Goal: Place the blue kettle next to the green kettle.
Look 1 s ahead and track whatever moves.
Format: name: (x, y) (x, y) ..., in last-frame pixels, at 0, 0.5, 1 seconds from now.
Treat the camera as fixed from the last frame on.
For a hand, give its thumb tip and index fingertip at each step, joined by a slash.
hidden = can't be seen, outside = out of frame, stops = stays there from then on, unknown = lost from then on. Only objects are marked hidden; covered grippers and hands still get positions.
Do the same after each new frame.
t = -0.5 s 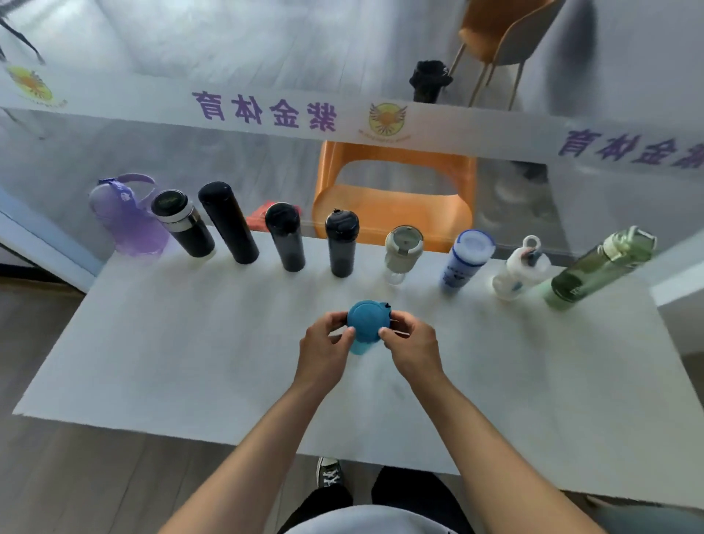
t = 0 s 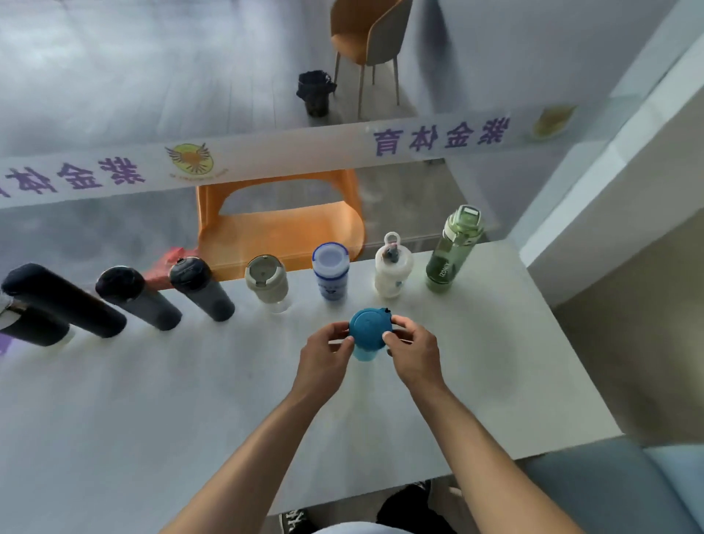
teal blue water bottle: (370, 333) (503, 278) (520, 245)
left hand: (357, 336)/(359, 323) (497, 300)/(488, 275) (511, 268)/(506, 240)
right hand: (391, 333)/(392, 318) (515, 278)/(513, 273) (535, 238)/(531, 233)

